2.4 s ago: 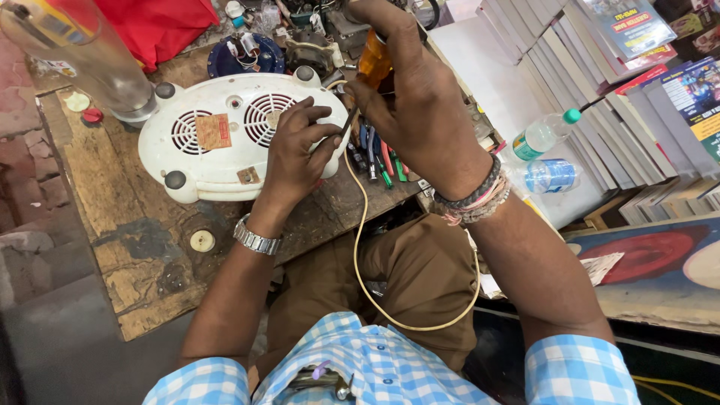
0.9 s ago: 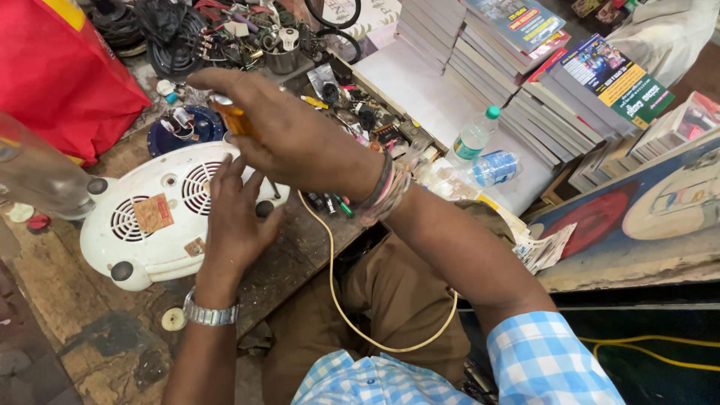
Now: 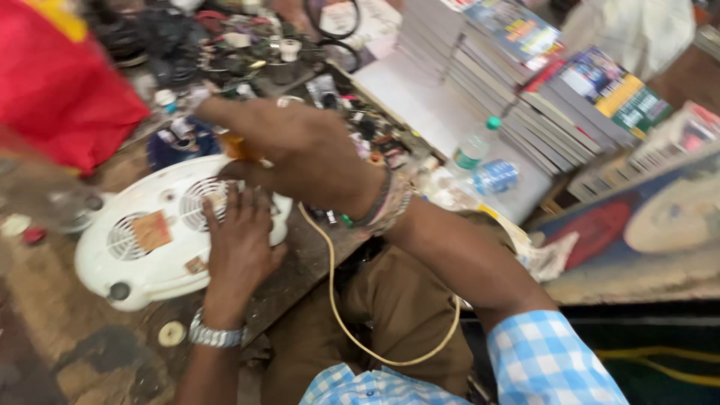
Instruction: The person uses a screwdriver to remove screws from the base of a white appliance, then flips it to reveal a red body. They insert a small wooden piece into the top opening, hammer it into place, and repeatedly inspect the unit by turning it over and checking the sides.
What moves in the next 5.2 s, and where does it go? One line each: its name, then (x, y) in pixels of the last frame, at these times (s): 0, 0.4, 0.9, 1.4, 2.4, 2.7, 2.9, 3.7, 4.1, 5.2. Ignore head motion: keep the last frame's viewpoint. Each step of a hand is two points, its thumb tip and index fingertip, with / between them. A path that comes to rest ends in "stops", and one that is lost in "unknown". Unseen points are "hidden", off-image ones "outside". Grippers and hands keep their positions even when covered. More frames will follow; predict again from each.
red mixer grinder base with white underside: (180, 231) (184, 228) (186, 223) (196, 218) stops
orange-handled screwdriver: (233, 146) (244, 147) (239, 142) (250, 144) (254, 135) (248, 138) (252, 144) (267, 142) (266, 145) (275, 154)
left hand: (283, 247)/(264, 192) (282, 243)/(264, 194) (283, 237)/(263, 183) (292, 238)/(270, 179) (293, 236)/(271, 181) (292, 233)/(270, 180) (292, 237)/(271, 184) (294, 237)/(271, 181) stops
right hand: (235, 165)/(208, 104) (231, 144)/(201, 106) (215, 167)/(174, 111) (237, 153)/(207, 107) (243, 152)/(217, 100) (245, 160)/(206, 103) (258, 169)/(212, 130) (259, 161)/(235, 106) (251, 110)/(229, 122) (239, 101)/(233, 133)

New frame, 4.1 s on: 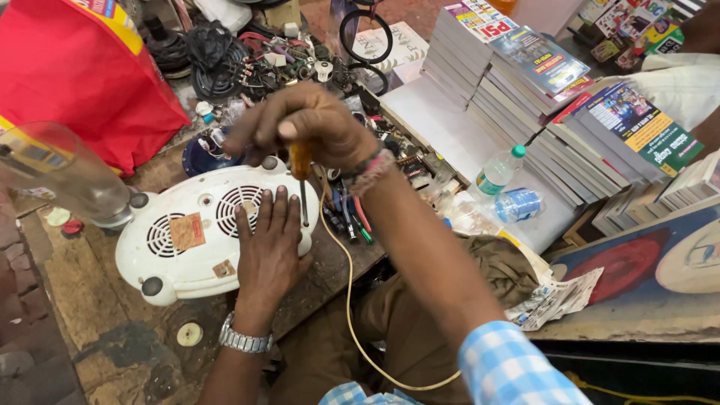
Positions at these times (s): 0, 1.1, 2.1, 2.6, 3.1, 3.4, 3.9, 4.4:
orange-handled screwdriver: (300, 164) (307, 173) hidden hidden hidden (295, 148) (376, 158) hidden
left hand: (310, 255)/(293, 197) (313, 259)/(297, 200) (309, 256)/(298, 200) (312, 261)/(299, 201) (315, 263)/(299, 203) (309, 253)/(296, 212) (300, 252)/(292, 228) (274, 246)/(262, 227)
right hand: (290, 129)/(266, 139) (278, 119)/(268, 149) (283, 142)/(271, 156) (313, 140)/(289, 140) (285, 120)/(273, 143) (268, 156)/(272, 123) (371, 166)/(374, 146) (353, 222)/(344, 212)

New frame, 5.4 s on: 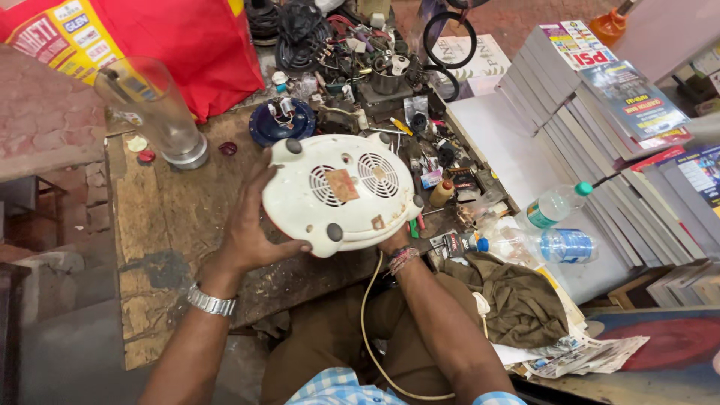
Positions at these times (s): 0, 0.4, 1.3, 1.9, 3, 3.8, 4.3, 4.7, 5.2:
red mixer grinder base with white underside: (340, 194) (344, 193) (294, 196) (301, 209) (312, 200) (302, 203) (289, 208) stops
small beige oil bottle with red cap: (442, 194) (442, 194) (442, 194) (442, 194) (443, 195) (438, 167) (340, 142) stops
left hand: (312, 243)/(275, 164) (310, 238)/(279, 161) (227, 168)/(218, 154) (239, 202)/(234, 219) (339, 205)/(311, 179) (343, 205)/(307, 164) (346, 202)/(299, 147) stops
right hand: (392, 192)/(370, 182) (389, 187)/(364, 182) (407, 199)/(377, 198) (358, 209)/(362, 186) (439, 202)/(455, 187) (430, 166)/(463, 148) (331, 156)/(348, 107) (328, 156)/(342, 109) (328, 154)/(342, 109)

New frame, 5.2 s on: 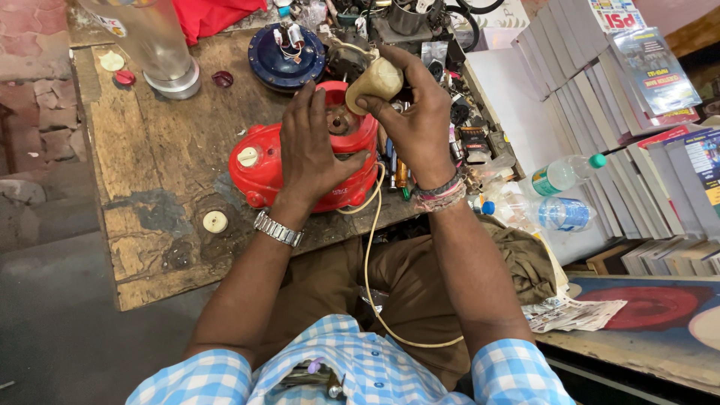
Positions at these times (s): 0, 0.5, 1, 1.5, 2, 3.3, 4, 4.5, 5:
small beige oil bottle with red cap: (374, 87) (371, 87) (374, 84) (368, 86) (364, 90) (370, 90) (372, 92) (366, 96) (475, 126)
right hand: (359, 100)/(384, 48) (356, 100)/(380, 48) (358, 96)/(384, 47) (352, 99)/(378, 49) (347, 103)/(370, 54) (354, 103)/(376, 54) (354, 104)/(378, 58) (351, 107)/(375, 61) (486, 131)/(481, 128)

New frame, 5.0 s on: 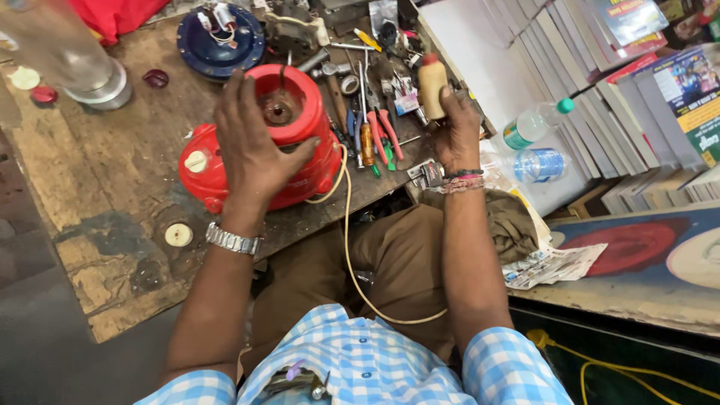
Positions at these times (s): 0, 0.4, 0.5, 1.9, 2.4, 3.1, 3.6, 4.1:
small beige oil bottle with red cap: (432, 88) (415, 122) (412, 121) (407, 116) stops
small round cream coupler: (178, 234) (178, 234) (178, 234) (146, 193) (263, 188) (298, 131) (289, 93) (273, 96)
left hand: (312, 142)/(246, 75) (275, 169)/(194, 113) (243, 172)/(155, 136) (154, 198)/(152, 196) (261, 202)/(261, 184) (288, 137)/(287, 120) (246, 105)/(225, 75) (251, 106)/(246, 82)
right hand: (446, 90)/(441, 88) (408, 128)/(426, 103) (404, 128)/(419, 101) (381, 136)/(389, 115) (321, 192)/(317, 168) (322, 121)/(305, 124) (304, 109)/(300, 89) (294, 103)/(281, 89)

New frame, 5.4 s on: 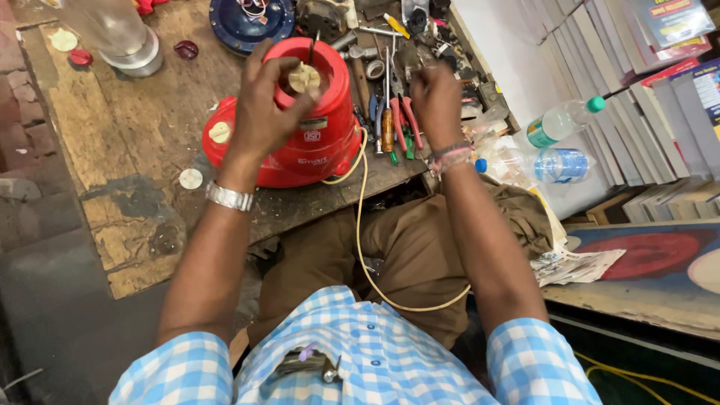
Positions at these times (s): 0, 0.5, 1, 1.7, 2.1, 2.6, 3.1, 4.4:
red-handled pliers: (402, 114) (402, 114) (429, 99) (397, 21) outside (309, 6) (313, 18) (406, 102)
left hand: (317, 92)/(293, 59) (326, 119)/(293, 66) (327, 119)/(292, 65) (331, 120)/(294, 66) (331, 120)/(294, 63) (330, 119)/(297, 63) (330, 115)/(292, 63) (327, 117)/(285, 79)
right hand: (409, 79)/(407, 78) (391, 142)/(411, 126) (433, 103)/(444, 94) outside outside outside outside (392, 164)/(400, 153)

